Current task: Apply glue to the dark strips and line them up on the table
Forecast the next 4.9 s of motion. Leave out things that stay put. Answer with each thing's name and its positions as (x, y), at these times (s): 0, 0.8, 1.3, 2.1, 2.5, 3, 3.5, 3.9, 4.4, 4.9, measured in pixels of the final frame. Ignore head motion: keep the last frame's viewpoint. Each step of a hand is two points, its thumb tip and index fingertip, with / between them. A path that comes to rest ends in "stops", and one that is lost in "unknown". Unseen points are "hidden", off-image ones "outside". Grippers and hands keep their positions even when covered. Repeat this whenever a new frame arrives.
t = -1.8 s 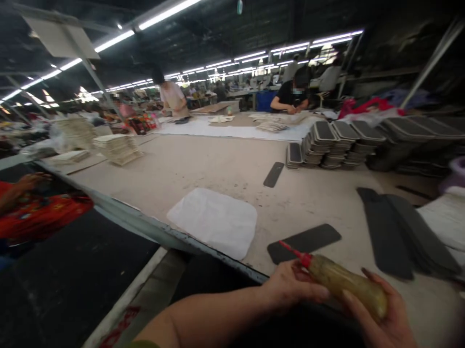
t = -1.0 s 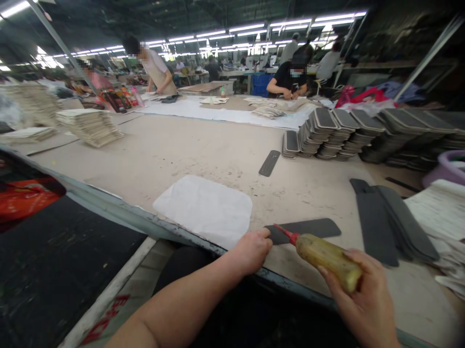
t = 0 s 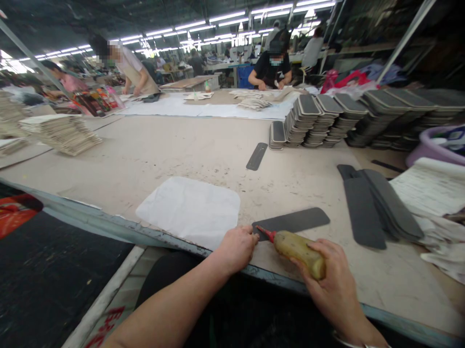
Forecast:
glue squeeze bottle with red nozzle: (296, 251) (345, 243) (364, 239) (313, 252) (302, 255) (328, 262) (340, 253) (319, 256) (360, 239) (377, 244)
right hand: (298, 260)/(309, 246) (342, 248)/(362, 239) (358, 244)/(383, 237) (312, 258)/(328, 245) (303, 262)/(315, 248) (328, 267)/(340, 253) (339, 260)/(354, 248) (320, 262)/(332, 249) (354, 242)/(374, 235) (377, 246)/(399, 239)

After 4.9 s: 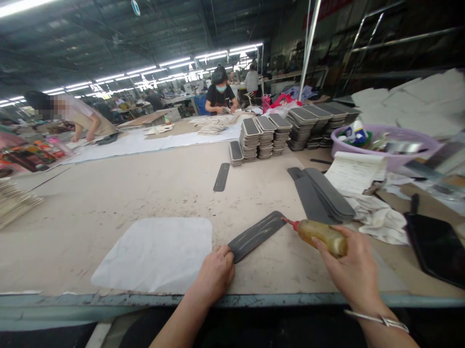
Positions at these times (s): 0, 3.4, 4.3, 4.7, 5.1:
glue squeeze bottle with red nozzle: (320, 236) (309, 242) (365, 235) (340, 241) (283, 257)
dark rounded strip: (256, 235) (206, 178) stops
dark rounded strip: (311, 201) (311, 201) (315, 194) (271, 235) (262, 234)
left hand: (229, 262)/(232, 267) (206, 191)/(206, 191) (315, 230)/(320, 229) (242, 254)/(247, 257) (234, 265)/(235, 265)
right hand: (319, 238)/(332, 227) (314, 243)/(318, 232) (380, 239)/(377, 235) (350, 245)/(355, 232) (285, 265)/(293, 246)

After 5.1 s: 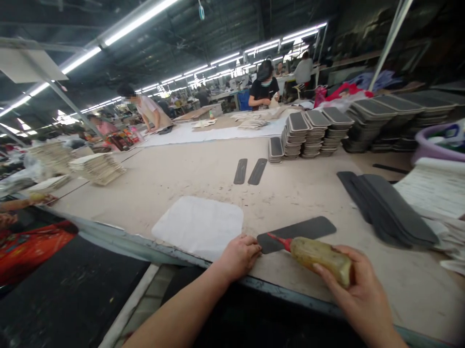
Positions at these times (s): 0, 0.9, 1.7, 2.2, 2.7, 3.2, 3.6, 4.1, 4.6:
glue squeeze bottle with red nozzle: (318, 258) (329, 255) (335, 255) (307, 260) (323, 270) (355, 259) (311, 265) (357, 237) (371, 251)
right hand: (320, 267)/(333, 251) (329, 263)/(342, 249) (332, 259)/(347, 247) (307, 266)/(317, 253) (325, 276)/(334, 261) (352, 265)/(369, 252) (315, 269)/(324, 255) (355, 240)/(375, 232) (366, 253)/(388, 244)

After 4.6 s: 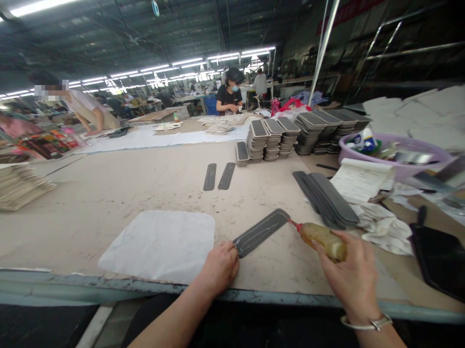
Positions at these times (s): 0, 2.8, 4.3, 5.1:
glue squeeze bottle with red nozzle: (320, 240) (311, 240) (379, 247) (314, 248)
dark rounded strip: (261, 232) (199, 179) stops
dark rounded strip: hidden hidden (340, 196) (246, 232)
left hand: (236, 257)/(236, 262) (197, 193)/(197, 192) (335, 210)/(333, 212) (238, 262)/(234, 258)
right hand: (318, 243)/(331, 232) (316, 242)/(319, 230) (404, 253)/(387, 246) (319, 249)/(328, 237)

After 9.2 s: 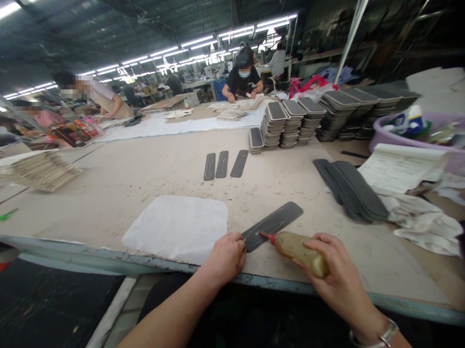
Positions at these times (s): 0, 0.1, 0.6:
glue squeeze bottle with red nozzle: (299, 251) (311, 242) (326, 236)
right hand: (305, 258)/(308, 243) (313, 251)/(319, 237) (325, 241)/(339, 229)

